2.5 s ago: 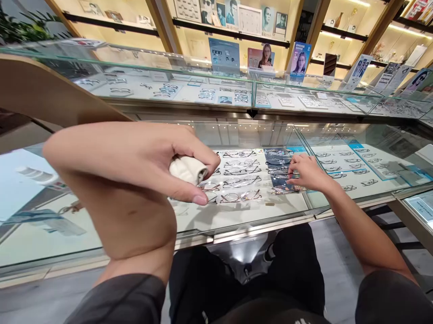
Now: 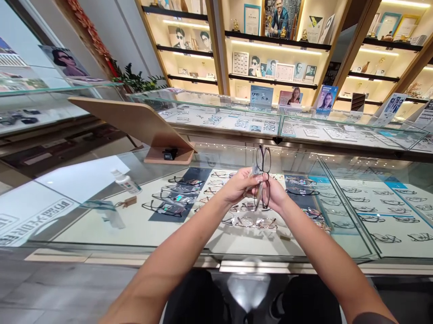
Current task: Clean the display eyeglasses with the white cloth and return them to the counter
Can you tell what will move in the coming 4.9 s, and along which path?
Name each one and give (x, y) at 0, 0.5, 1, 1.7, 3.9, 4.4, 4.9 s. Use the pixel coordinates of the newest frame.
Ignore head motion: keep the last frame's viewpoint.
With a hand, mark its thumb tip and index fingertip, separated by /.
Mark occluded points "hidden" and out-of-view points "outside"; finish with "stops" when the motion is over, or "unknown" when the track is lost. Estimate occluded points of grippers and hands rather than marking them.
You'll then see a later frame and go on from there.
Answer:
white cleaning cloth: hidden hidden (260, 178) (244, 163) hidden hidden hidden
dark thin-framed eyeglasses: (263, 176) (277, 192) (274, 187) (269, 169) (281, 160) stops
clear plastic sleeve: (256, 169) (269, 185) (266, 180) (254, 159) hidden hidden hidden
left hand: (266, 179)/(260, 180) (278, 194)/(272, 196) (276, 191)/(268, 188) (256, 166)/(247, 171) unknown
right hand: (257, 168)/(258, 177) (251, 184)/(256, 191) unknown

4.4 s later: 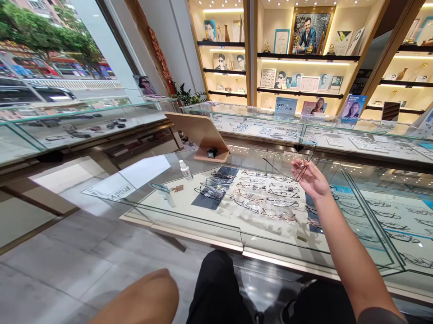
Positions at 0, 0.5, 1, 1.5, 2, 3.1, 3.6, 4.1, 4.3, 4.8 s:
dark thin-framed eyeglasses: (302, 166) (301, 167) (305, 162) (303, 163) (300, 163) (290, 165) (299, 165) stops
small white spray bottle: (185, 170) (185, 170) (185, 170) (199, 150) (267, 164) hidden (250, 152) (233, 161) stops
right hand: (307, 163)/(307, 166) (306, 162)/(306, 166) (308, 162)/(308, 165) (309, 160)/(307, 163) (300, 164)/(299, 168) (288, 168)/(288, 174) (298, 163)/(300, 167) stops

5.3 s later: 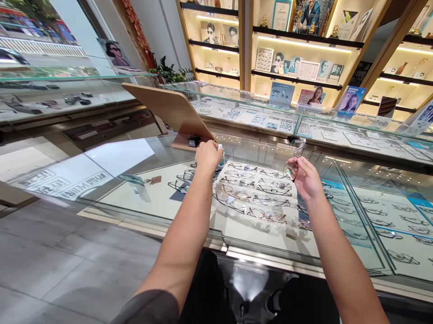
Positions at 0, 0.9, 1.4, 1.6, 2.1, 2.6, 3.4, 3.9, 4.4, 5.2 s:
white cleaning cloth: hidden (212, 132) (265, 163) (270, 173) (275, 175) (278, 177) (279, 175) (274, 174) (280, 176) (275, 175)
dark thin-framed eyeglasses: (295, 159) (297, 159) (294, 161) (291, 161) (286, 162) (285, 162) (287, 162) (285, 163) (286, 162) (283, 163)
left hand: (221, 149)/(217, 147) (215, 134)/(219, 126) (270, 156)/(265, 154) (277, 161)/(269, 162) (283, 166)/(274, 167) (285, 171)/(277, 185) (288, 180)/(288, 171) (283, 168)/(281, 168) (288, 179)/(287, 171) (284, 167)/(278, 175)
right hand: (295, 158)/(296, 161) (297, 157)/(297, 161) (293, 158)/(293, 163) (291, 160)/(290, 165) (286, 162)/(286, 166) (285, 162)/(285, 166) (288, 162)/(287, 164) (283, 164)/(281, 166) (288, 161)/(287, 166) (283, 165)/(279, 167)

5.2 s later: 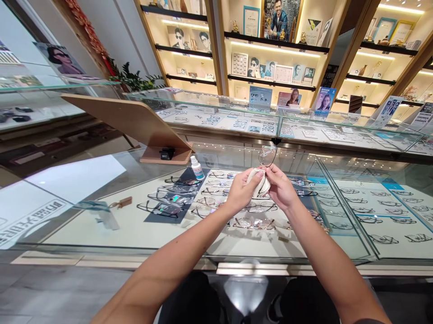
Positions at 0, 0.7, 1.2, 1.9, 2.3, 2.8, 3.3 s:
white cleaning cloth: (259, 180) (250, 166) (254, 165) (253, 168) (250, 172) (248, 167) (245, 168)
dark thin-framed eyeglasses: (265, 167) (258, 172) (259, 173) (257, 174) (257, 177) (258, 174) (265, 171)
left hand: (266, 171)/(263, 179) (243, 152)/(255, 161) (262, 171)/(263, 165) (259, 168)/(261, 165) (263, 172)/(254, 170) (244, 153)/(251, 162) (262, 174)/(254, 152)
right hand: (265, 168)/(263, 171) (257, 174)/(260, 180) (261, 174)/(261, 180) (260, 175)/(261, 180) (257, 180)/(257, 185) (260, 177)/(262, 180) (270, 173)/(272, 178)

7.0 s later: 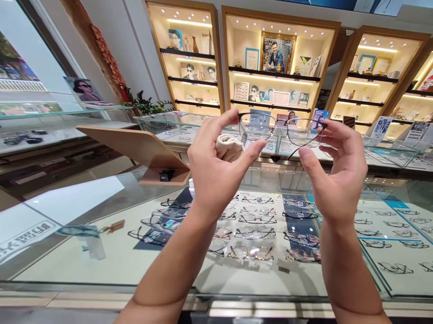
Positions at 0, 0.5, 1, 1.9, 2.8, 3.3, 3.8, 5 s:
right hand: (300, 151)/(320, 120) (300, 151)/(315, 121) (300, 152)/(315, 122) (303, 151)/(313, 121) (300, 151)/(314, 122) (299, 148)/(308, 126) (326, 137)/(320, 128) (319, 134)/(312, 136)

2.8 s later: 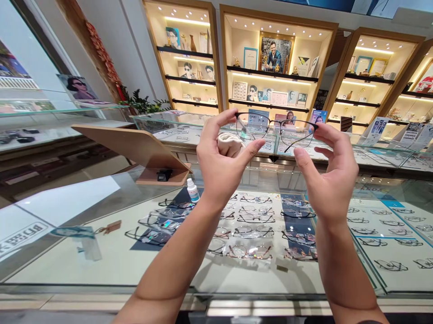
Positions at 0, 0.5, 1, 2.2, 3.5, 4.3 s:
white cleaning cloth: (229, 144) (228, 147) (234, 147) (234, 145) (221, 142) (248, 169)
dark thin-framed eyeglasses: (276, 129) (273, 131) (279, 133) (279, 137) (267, 134) (272, 163)
left hand: (267, 145)/(241, 110) (267, 150)/(237, 111) (271, 150)/(242, 113) (269, 146)/(244, 118) (260, 146)/(230, 106) (263, 147)/(264, 158)
right hand: (297, 151)/(312, 123) (296, 148)/(305, 126) (323, 137)/(317, 129) (316, 134)/(309, 136) (306, 138)/(298, 136) (271, 165)/(268, 151)

